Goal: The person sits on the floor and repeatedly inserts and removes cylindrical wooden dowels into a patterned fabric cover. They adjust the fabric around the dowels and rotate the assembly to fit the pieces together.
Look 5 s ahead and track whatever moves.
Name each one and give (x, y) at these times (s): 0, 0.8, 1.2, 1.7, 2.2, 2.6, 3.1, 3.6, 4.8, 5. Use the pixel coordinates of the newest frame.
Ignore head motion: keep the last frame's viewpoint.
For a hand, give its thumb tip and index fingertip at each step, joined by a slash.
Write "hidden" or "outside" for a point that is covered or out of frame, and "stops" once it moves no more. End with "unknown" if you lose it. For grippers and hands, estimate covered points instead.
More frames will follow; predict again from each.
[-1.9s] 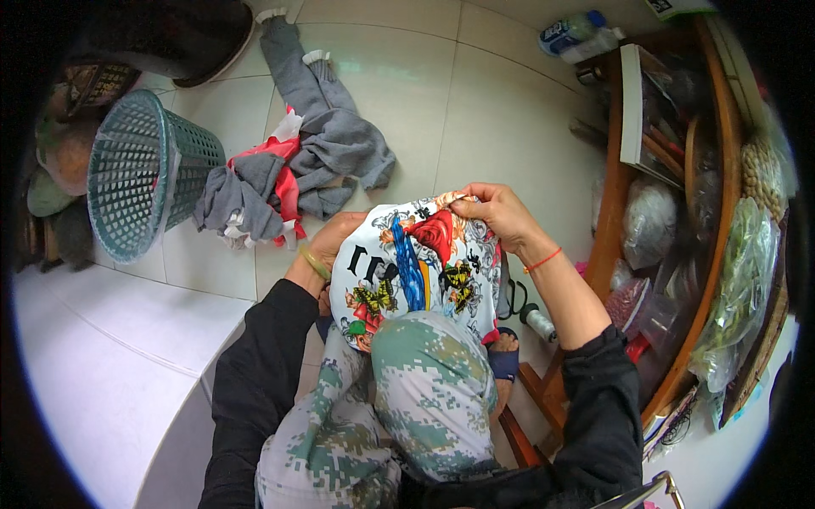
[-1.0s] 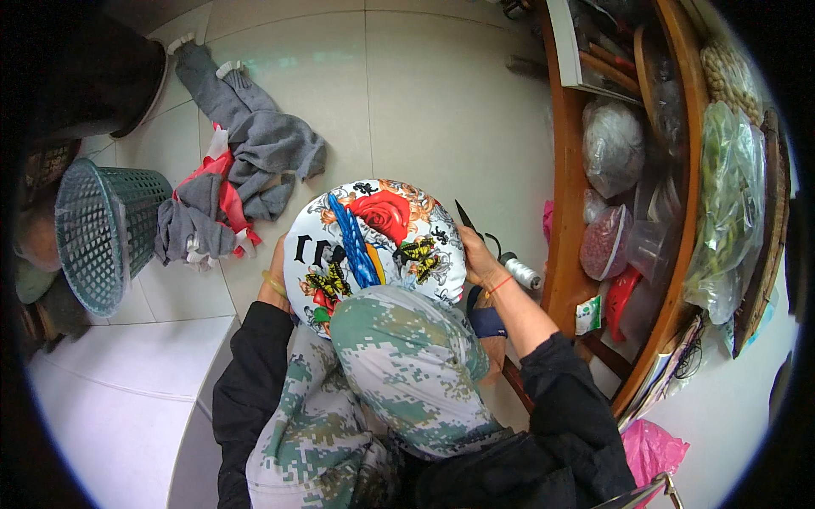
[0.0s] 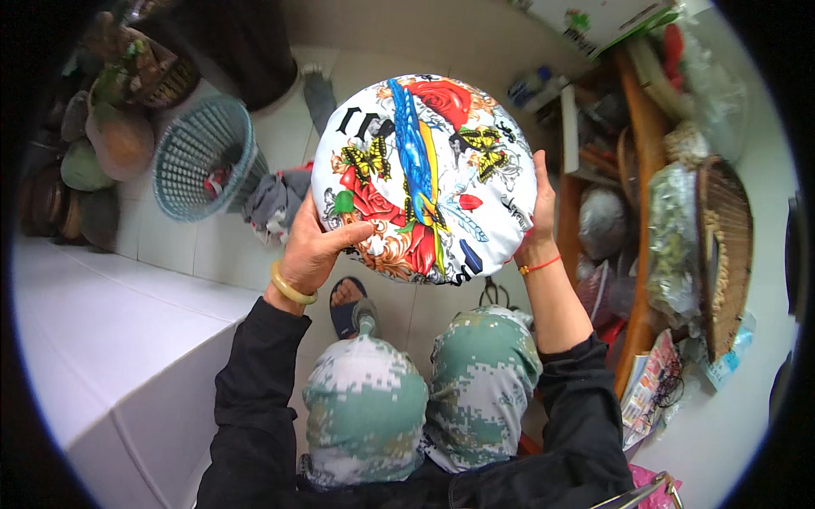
wooden stool with patterned fabric cover: (423, 178) (513, 305) (457, 400) (427, 372) (443, 387) (445, 471) (454, 458) (486, 451) (470, 462) (473, 467)
left hand: (370, 228)/(354, 171) (454, 489)/(515, 437) (387, 335)/(393, 307) (318, 339)/(336, 308) (321, 385)/(341, 345) (442, 481)/(438, 460) (475, 452)/(454, 438) (471, 481)/(488, 444) outside/(440, 496) outside/(439, 501)
right hand: (540, 148)/(479, 137) (629, 210)/(576, 198) (563, 322)/(525, 301) (539, 327)/(540, 241) (511, 414)/(503, 396) (464, 483)/(462, 466) (478, 438)/(450, 441) (511, 467)/(516, 449) (518, 492)/(504, 490) (522, 485)/(495, 494)

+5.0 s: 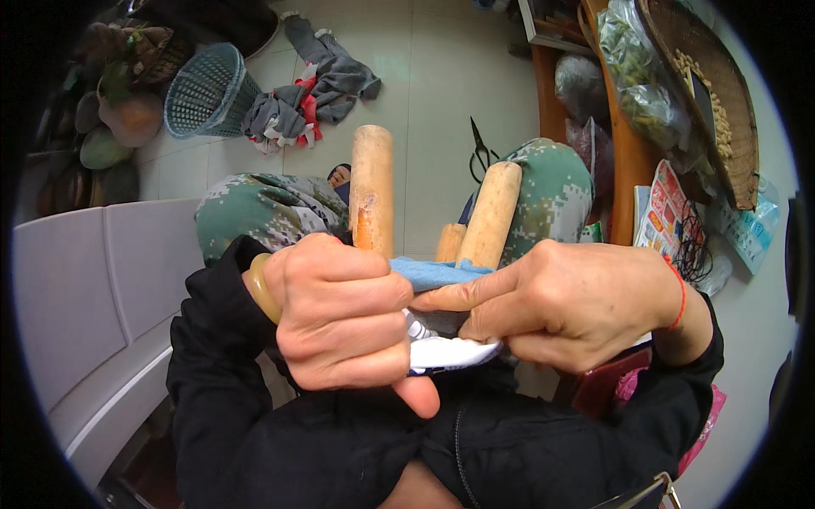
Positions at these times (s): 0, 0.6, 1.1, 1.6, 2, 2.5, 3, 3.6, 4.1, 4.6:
wooden stool with patterned fabric cover: (427, 282) (422, 268) (435, 258) (444, 280) (437, 286) (450, 315) (407, 313) (462, 280) (470, 290) (474, 281)
left hand: (437, 398)/(370, 329) (447, 390)/(373, 338) (444, 390)/(367, 325) (447, 379)/(363, 310) (456, 378)/(364, 316) (466, 360)/(371, 308) (511, 266)/(416, 244) (428, 303)/(443, 252) (414, 295)/(447, 279) (406, 304)/(455, 291)
right hand: (520, 335)/(478, 344) (466, 325)/(474, 319) (461, 317)/(445, 305) (483, 259)/(471, 258) (449, 284)/(455, 240) (433, 264)/(417, 227) (428, 270)/(443, 256) (469, 213)/(459, 228) (471, 311)/(449, 267) (544, 366)/(545, 321)

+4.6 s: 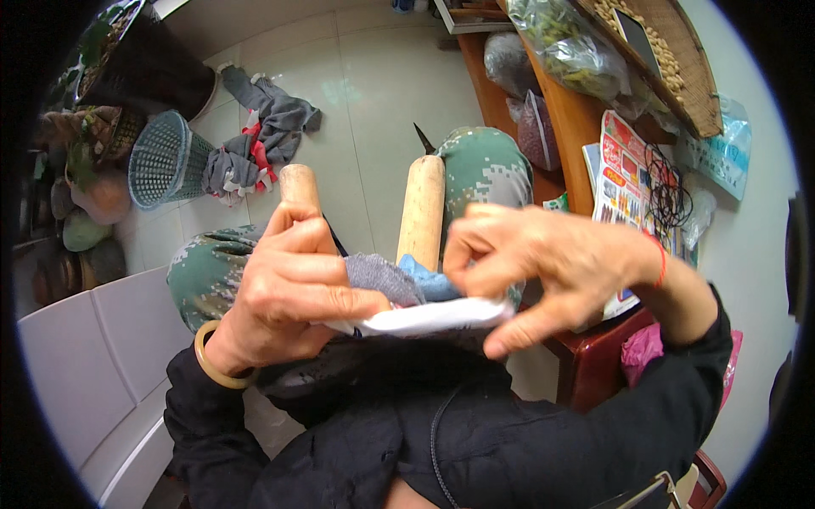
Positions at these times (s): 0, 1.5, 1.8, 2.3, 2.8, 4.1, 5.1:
wooden stool with patterned fabric cover: (401, 290) (429, 300) (410, 283) (384, 282) (388, 282) (352, 284) (350, 143)
left hand: (349, 324)/(385, 304) (404, 291)/(386, 287) (406, 317)/(415, 294) (358, 345)/(398, 319) (383, 329)/(398, 305) (315, 276)/(283, 268) (315, 125)/(314, 125)
right hand: (492, 363)/(488, 314) (468, 277)/(454, 287) (449, 311)/(442, 283) (424, 310)/(453, 286) (438, 297)/(447, 279) (378, 190)/(406, 194) (362, 87)/(380, 101)

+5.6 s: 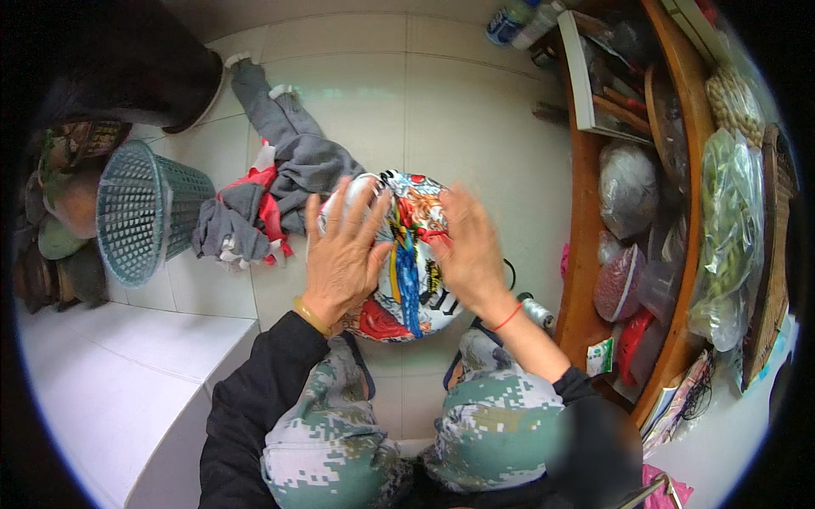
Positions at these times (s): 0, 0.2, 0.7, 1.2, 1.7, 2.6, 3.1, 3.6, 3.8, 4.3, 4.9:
left hand: (382, 245)/(377, 198) (374, 246)/(366, 198) (302, 235)/(309, 234) (307, 230)/(320, 231) (315, 222)/(323, 226) (321, 297)/(323, 291) (335, 315)/(331, 307) (330, 311)/(331, 308) (327, 313)/(330, 310) (315, 303)/(330, 297) (331, 281)/(348, 269)
right hand: (433, 235)/(445, 192) (446, 246)/(459, 206) (430, 180)/(418, 194) (461, 191)/(439, 205) (448, 226)/(434, 218) (479, 264)/(461, 255) (485, 271)/(468, 262) (471, 283)/(458, 268) (460, 291)/(454, 275) (448, 310)/(431, 296) (432, 331)/(425, 327)

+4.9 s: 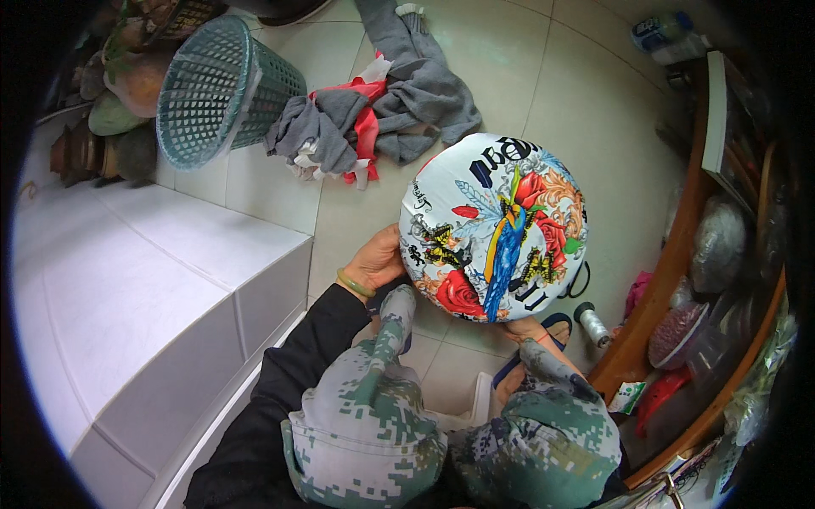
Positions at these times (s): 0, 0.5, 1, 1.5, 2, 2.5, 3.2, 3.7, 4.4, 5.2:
wooden stool with patterned fabric cover: (493, 229) (487, 228) (505, 227) (516, 230) (518, 226) (518, 226) (518, 226) (518, 226) outside outside
left hand: (412, 226)/(434, 218) (397, 212)/(413, 203) (429, 181)/(422, 143) (541, 184)/(533, 148) (522, 165)/(538, 137) (512, 165)/(527, 139) (452, 311)/(477, 265) (442, 219)/(428, 174) outside outside/(333, 493)
right hand: (488, 309)/(482, 302) (504, 301)/(492, 296) (572, 239)/(565, 227) (573, 210)/(560, 218) (547, 211)/(554, 173) (537, 210)/(546, 168) (498, 294)/(486, 270) (566, 205)/(558, 182) unknown

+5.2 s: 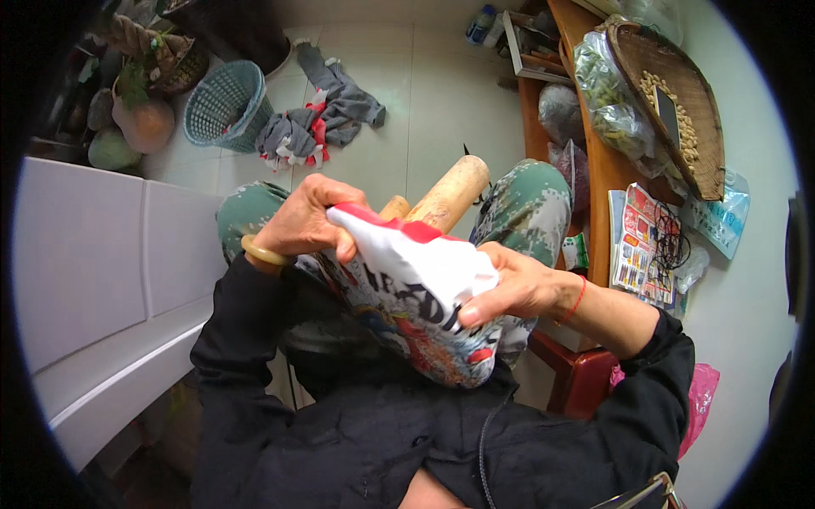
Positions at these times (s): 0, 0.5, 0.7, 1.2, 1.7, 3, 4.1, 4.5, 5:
wooden stool with patterned fabric cover: (414, 280) (434, 282) (422, 294) (436, 326) (442, 340) (429, 304) (443, 301) stops
left hand: (365, 266)/(360, 230) (402, 182)/(401, 201) (503, 219)/(479, 216) (437, 372)/(426, 308) (495, 345)/(424, 301) (542, 286)/(475, 252) (499, 287)/(496, 263) (494, 295)/(493, 272) (537, 250)/(518, 254)
right hand: (461, 306)/(435, 290) (519, 283)/(482, 285) (492, 297)/(444, 286) (498, 418)/(443, 355) (497, 404)/(464, 394) (496, 329)/(454, 305) (518, 293)/(502, 278) (513, 299)/(485, 291) (490, 278)/(467, 245)

